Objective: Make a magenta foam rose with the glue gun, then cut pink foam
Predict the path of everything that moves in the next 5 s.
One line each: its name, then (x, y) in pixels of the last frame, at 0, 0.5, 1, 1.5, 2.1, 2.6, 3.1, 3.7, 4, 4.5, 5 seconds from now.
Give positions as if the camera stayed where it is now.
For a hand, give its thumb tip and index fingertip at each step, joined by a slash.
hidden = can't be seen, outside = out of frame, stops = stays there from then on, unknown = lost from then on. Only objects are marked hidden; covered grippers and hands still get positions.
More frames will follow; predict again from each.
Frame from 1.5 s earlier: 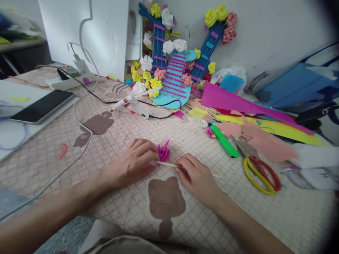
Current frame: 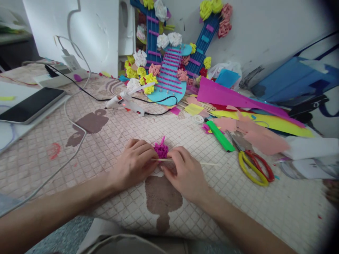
magenta foam rose: (161, 150) (162, 150) (162, 150) (163, 152) (163, 152) (163, 151) (163, 153) (162, 153) (162, 153) (158, 152) (141, 151)
wooden skewer: (184, 162) (186, 163) (186, 162) (187, 164) (190, 165) (189, 164) (189, 167) (187, 168) (188, 168) (196, 167) (191, 129)
left hand: (158, 160)/(157, 161) (158, 161)/(159, 161) (159, 161)/(159, 162) (158, 161)/(158, 162) (159, 165)/(162, 162) (162, 165)/(161, 162) (159, 164)/(161, 160) (158, 162)/(161, 161) (158, 162)/(161, 161) (152, 160)/(155, 159) (132, 158)/(139, 158)
right hand: (166, 164)/(167, 160) (168, 160)/(167, 163) (167, 161)/(166, 164) (168, 162)/(165, 164) (167, 163)/(165, 164) (167, 164)/(165, 165) (166, 164)/(166, 167) (166, 164)/(164, 162) (166, 164)/(164, 164) (192, 167)/(189, 167) (182, 128)/(181, 129)

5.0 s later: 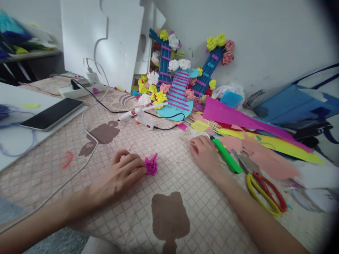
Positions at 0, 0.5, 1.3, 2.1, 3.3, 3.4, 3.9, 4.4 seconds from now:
wooden skewer: (198, 146) (193, 146) (184, 145) stops
white hot glue gun: (134, 113) (135, 115) (183, 168) (171, 169) (173, 171) (176, 170) (178, 169) (179, 170)
right hand: (190, 145)/(188, 145) (138, 127)/(139, 122) (186, 178)/(193, 179) (177, 177)/(184, 180) (179, 178)/(187, 182) (180, 178)/(190, 182) stops

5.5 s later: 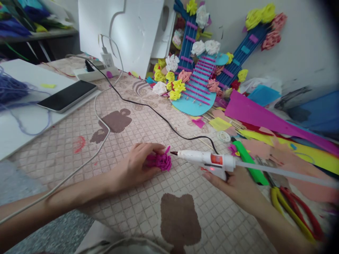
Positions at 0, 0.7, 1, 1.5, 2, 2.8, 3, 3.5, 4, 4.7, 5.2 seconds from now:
magenta foam rose: (163, 162) (158, 140) (157, 135) (160, 131) (167, 140) (155, 125) (155, 125) (154, 124) stops
white hot glue gun: (209, 159) (206, 180) (210, 161) (193, 157) (179, 126) (187, 145) (187, 145) (189, 144) (188, 146) (188, 144) (186, 146)
left hand: (158, 167)/(165, 152) (154, 147)/(161, 131) (153, 140)/(160, 123) (158, 137)/(161, 113) (164, 147)/(166, 121) (153, 130)/(152, 110) (153, 130)/(152, 110) (151, 130)/(150, 109) stops
right hand: (204, 172)/(202, 166) (201, 191)/(203, 187) (202, 175)/(197, 163) (193, 168)/(190, 161) (178, 136)/(179, 136) (183, 156)/(182, 148) (183, 156)/(183, 150) (183, 156)/(183, 150) (183, 157)/(183, 153) (183, 156)/(183, 149) (183, 158)/(183, 155)

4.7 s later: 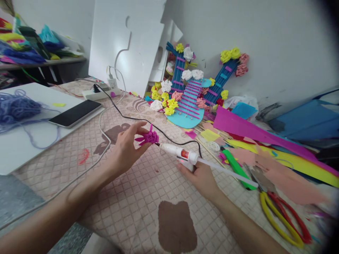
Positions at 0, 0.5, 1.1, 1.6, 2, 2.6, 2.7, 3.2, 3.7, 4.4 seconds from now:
magenta foam rose: (151, 138) (150, 137) (150, 137) (151, 138) (150, 137) (153, 144) (153, 144) (154, 148) (154, 149) (156, 175)
white hot glue gun: (182, 153) (180, 155) (183, 152) (180, 156) (176, 163) (189, 146) (188, 146) (186, 149) (185, 149) (158, 126)
left hand: (148, 142)/(148, 125) (149, 142)/(147, 125) (148, 142)/(145, 125) (150, 142)/(147, 126) (149, 142)/(146, 125) (150, 148)/(151, 130) (150, 148)/(150, 130) (151, 152)/(153, 133) (150, 153)/(153, 134) (150, 179)/(157, 159)
right hand: (178, 164)/(178, 158) (178, 166)/(178, 163) (180, 163)/(179, 159) (177, 165)/(178, 165) (175, 170)/(177, 171) (185, 155)/(185, 152) (184, 156)/(185, 153) (182, 159)/(182, 154) (182, 159)/(182, 153) (158, 137)/(159, 135)

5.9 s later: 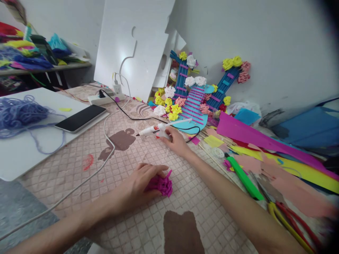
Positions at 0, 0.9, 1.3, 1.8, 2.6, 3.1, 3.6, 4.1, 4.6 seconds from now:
magenta foam rose: (163, 186) (183, 179) (190, 175) (189, 175) (192, 183) stops
wooden skewer: (216, 162) (216, 162) (219, 163) (222, 165) (208, 174) (208, 175) (207, 174) (208, 176) (212, 172)
left hand: (160, 190)/(168, 171) (177, 181)/(185, 162) (185, 178)/(193, 164) (184, 178)/(192, 162) (184, 186)/(198, 164) (184, 184)/(199, 164) (184, 184)/(197, 166) (184, 183)/(197, 165) (183, 182)/(196, 168)
right hand: (160, 139)/(162, 133) (210, 177)/(206, 176) (214, 160)/(213, 162) (217, 167)/(214, 162) (202, 175)/(197, 171) (202, 176)/(204, 181) (203, 177)/(205, 182) (203, 176)/(201, 177) (204, 173)/(203, 170)

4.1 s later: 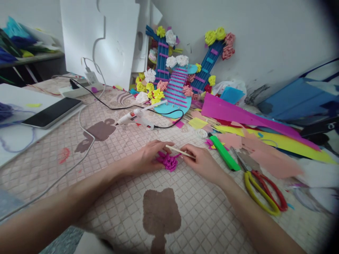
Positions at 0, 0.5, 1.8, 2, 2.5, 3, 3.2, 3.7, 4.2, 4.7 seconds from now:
wooden skewer: (187, 155) (190, 151) (188, 152) (189, 152) (186, 154) (185, 160) stops
left hand: (163, 164)/(174, 145) (163, 163)/(174, 148) (154, 156)/(166, 152) (149, 154)/(166, 150) (156, 152)/(164, 145) (154, 147)/(156, 145) (156, 150)/(158, 146) (164, 155)/(162, 156) (163, 149)/(160, 151) (155, 137)/(150, 139)
right hand: (182, 155)/(181, 156) (183, 153)/(182, 150) (184, 153)/(180, 150) (183, 154)/(180, 150) (181, 157)/(184, 162) (179, 164)/(182, 168) (179, 164)/(183, 170) stops

